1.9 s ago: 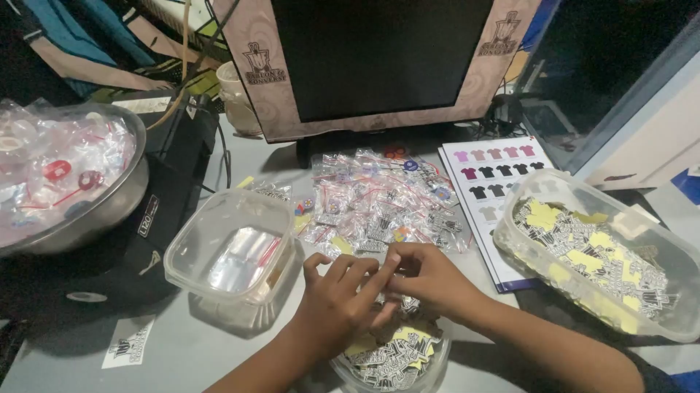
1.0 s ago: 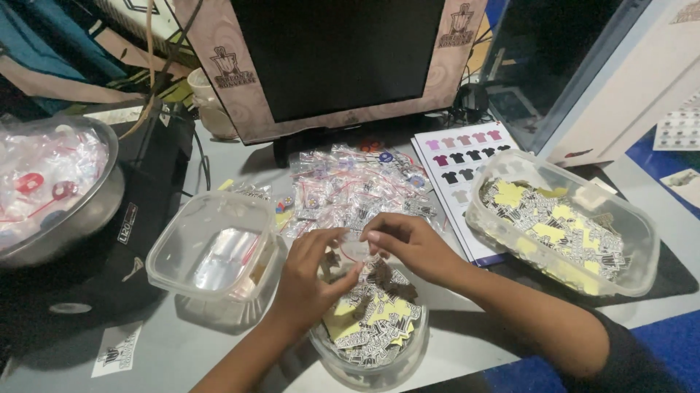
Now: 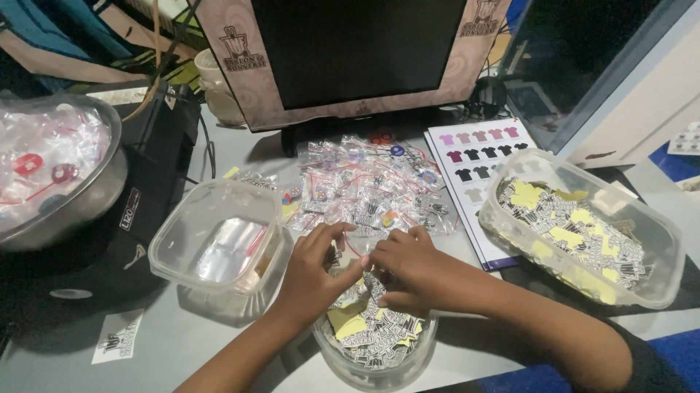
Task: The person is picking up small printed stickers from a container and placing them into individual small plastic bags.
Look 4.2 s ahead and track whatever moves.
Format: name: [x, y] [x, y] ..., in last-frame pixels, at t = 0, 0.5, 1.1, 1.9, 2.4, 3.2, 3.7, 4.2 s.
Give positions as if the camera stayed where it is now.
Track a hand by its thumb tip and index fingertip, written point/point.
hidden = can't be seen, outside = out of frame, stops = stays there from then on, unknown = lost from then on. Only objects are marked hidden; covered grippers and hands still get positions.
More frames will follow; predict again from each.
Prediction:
small clear zip bag with red seal: [350, 252] [351, 250] [351, 251] [364, 266] [369, 270] [371, 271] [366, 260] [363, 258]
left hand: [365, 261]/[355, 234] [364, 261]/[355, 234] [365, 266]/[355, 233] [376, 277]/[368, 243] [380, 283]/[374, 239] [386, 281]/[371, 251] [382, 278]/[363, 240] [378, 272]/[357, 236]
right hand: [381, 306]/[380, 281] [372, 261]/[377, 264] [377, 253]/[369, 250] [370, 264]/[383, 261] [377, 271]/[380, 265] [374, 276]/[381, 272] [376, 262]/[388, 249] [379, 246]/[368, 254]

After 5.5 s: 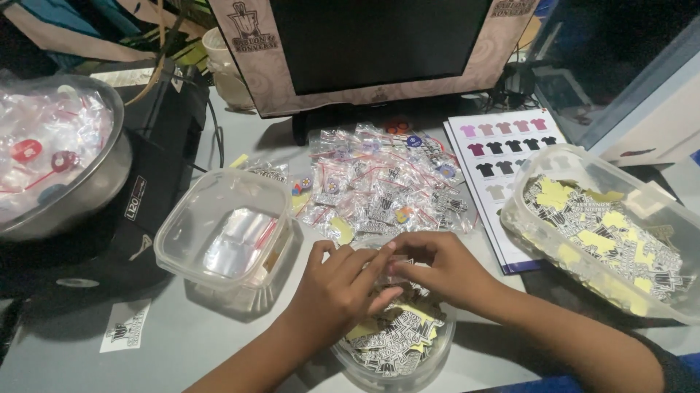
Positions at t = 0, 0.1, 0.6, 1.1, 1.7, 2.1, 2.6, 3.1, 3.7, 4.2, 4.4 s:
small clear zip bag with red seal: [385, 273] [377, 275] [374, 271] [371, 266] [374, 258] stops
black-and-white logo sticker: [377, 276] [377, 278] [371, 271] [369, 265] [369, 257] stops
left hand: [400, 285]/[393, 244] [393, 287]/[389, 245] [383, 273]/[380, 265] [371, 259]/[368, 257] [374, 263]/[372, 248] [373, 266]/[371, 246] [369, 264]/[367, 250] [373, 267]/[373, 250] [371, 267]/[371, 247] stops
right hand: [389, 269]/[380, 261] [388, 264]/[383, 261] [390, 271]/[398, 272] [388, 266]/[379, 265] [392, 255]/[392, 256] [390, 255]/[390, 260] [389, 264]/[388, 264] [390, 258]/[394, 259] stops

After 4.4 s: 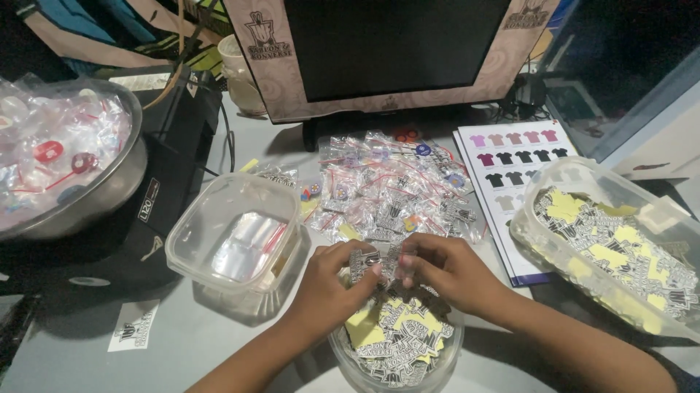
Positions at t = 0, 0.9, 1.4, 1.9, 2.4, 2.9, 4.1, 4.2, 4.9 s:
small clear zip bag with red seal: [377, 264] [381, 269] [383, 269] [381, 270] [386, 268] [387, 271] [389, 280] [387, 273] [379, 269]
black-and-white logo sticker: [373, 262] [375, 268] [377, 268] [374, 267] [383, 267] [385, 270] hidden hidden hidden
left hand: [378, 269]/[376, 252] [381, 271]/[378, 259] [382, 268]/[376, 262] [382, 268]/[380, 257] [373, 261]/[386, 255] [378, 268]/[393, 258] [403, 290]/[390, 260] [400, 285]/[382, 255] [390, 277]/[373, 256]
right hand: [401, 261]/[399, 268] [397, 270]/[399, 270] [396, 270]/[398, 269] [400, 269]/[401, 268] [399, 264]/[399, 265] [396, 274]/[405, 268] [399, 275]/[398, 270] [402, 267]/[397, 264] [395, 280]/[393, 271]

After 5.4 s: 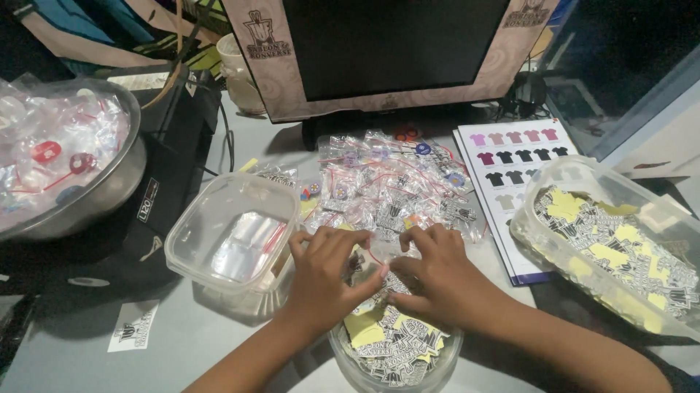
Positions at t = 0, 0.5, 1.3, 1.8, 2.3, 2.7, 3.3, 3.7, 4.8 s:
small clear zip bag with red seal: [370, 258] [370, 256] [377, 261] [381, 264] [385, 264] [386, 263] [386, 263] [391, 272] [392, 277]
black-and-white logo sticker with yellow backing: hidden [392, 266] [401, 263] [405, 252] [421, 245] [414, 255] [411, 257] [410, 263] [400, 271]
left hand: [384, 270]/[371, 243] [383, 269]/[368, 238] [388, 275]/[373, 245] [391, 285]/[377, 249] [392, 282]/[379, 247] [394, 281]/[381, 247] [393, 275]/[379, 247] [400, 278]/[386, 253] [404, 282]/[386, 258]
right hand: [388, 303]/[395, 276] [401, 268]/[399, 261] [402, 277]/[401, 268] [395, 275]/[391, 232] [402, 255]/[415, 250] [400, 268]/[401, 260] [397, 265]/[398, 239] [394, 275]/[393, 267] [394, 277]/[392, 277]

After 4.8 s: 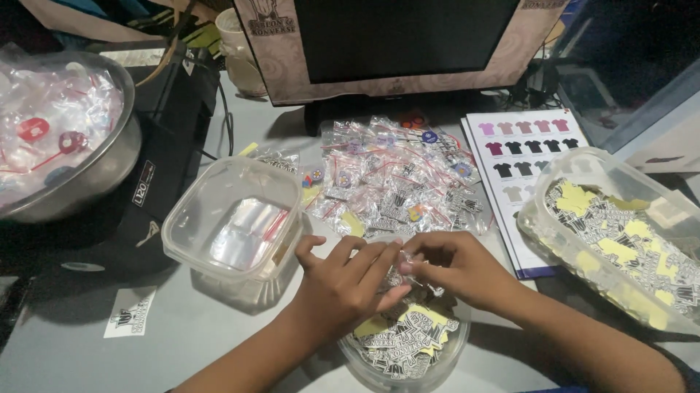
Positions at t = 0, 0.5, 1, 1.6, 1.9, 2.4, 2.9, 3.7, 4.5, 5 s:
small clear zip bag with red seal: [398, 270] [405, 273] [392, 267] [385, 271] [382, 273] [385, 266] [390, 271] [388, 257] stops
black-and-white logo sticker with yellow backing: [406, 263] [400, 265] [395, 268] [382, 270] [377, 271] [385, 267] [387, 270] [390, 254] stops
left hand: [410, 276]/[393, 251] [412, 291]/[414, 250] [387, 260]/[386, 255] [396, 274]/[394, 264] [390, 271]/[390, 262] [390, 263]/[388, 245] [398, 271]/[393, 255] [385, 258]/[384, 240] [385, 258]/[386, 240] [392, 264]/[393, 245]
right hand: [400, 270]/[397, 270] [401, 274]/[394, 266] [404, 264]/[406, 259] [400, 277]/[404, 272] [398, 279]/[395, 267] [401, 270]/[406, 266] [401, 268]/[411, 265] [409, 253]/[409, 254] [407, 254]/[406, 255] [406, 257]/[407, 260]

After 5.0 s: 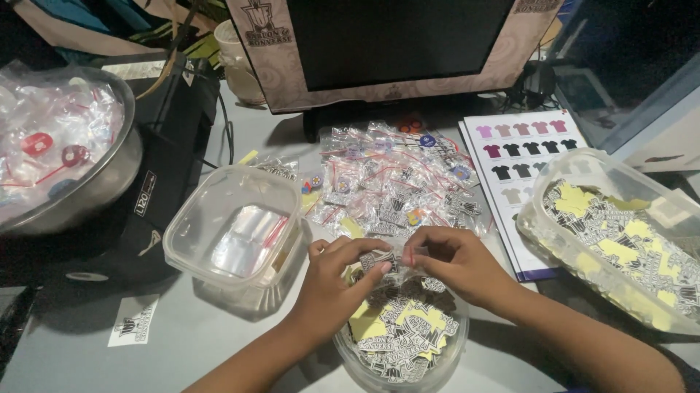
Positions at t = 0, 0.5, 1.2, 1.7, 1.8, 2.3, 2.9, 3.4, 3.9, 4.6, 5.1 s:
small clear zip bag with red seal: [387, 263] [377, 251] [441, 235] hidden hidden hidden hidden hidden hidden hidden hidden
black-and-white logo sticker with yellow backing: [388, 262] [380, 249] hidden hidden hidden hidden hidden hidden hidden hidden hidden
small clear zip bag with red seal: hidden hidden hidden hidden hidden [256, 229] [343, 161] [401, 227] [405, 227] [410, 243] [409, 257]
left hand: [389, 269]/[390, 250] [375, 251]/[374, 242] [357, 252]/[358, 234] [257, 197]/[259, 188] [244, 207]/[250, 198] [240, 239]/[248, 233] [320, 183]/[349, 160] [380, 242]/[380, 234] [392, 231]/[391, 223] [410, 249]/[397, 252] [404, 258]/[397, 255]
right hand: [403, 262]/[405, 265] [419, 248]/[404, 232] [470, 179]/[468, 162] [449, 198]/[466, 172] [447, 199]/[464, 173] [439, 203]/[454, 180] [439, 206]/[447, 177] [418, 222]/[420, 217] [413, 221]/[407, 220] [412, 239]/[414, 237] [412, 255]/[411, 255]

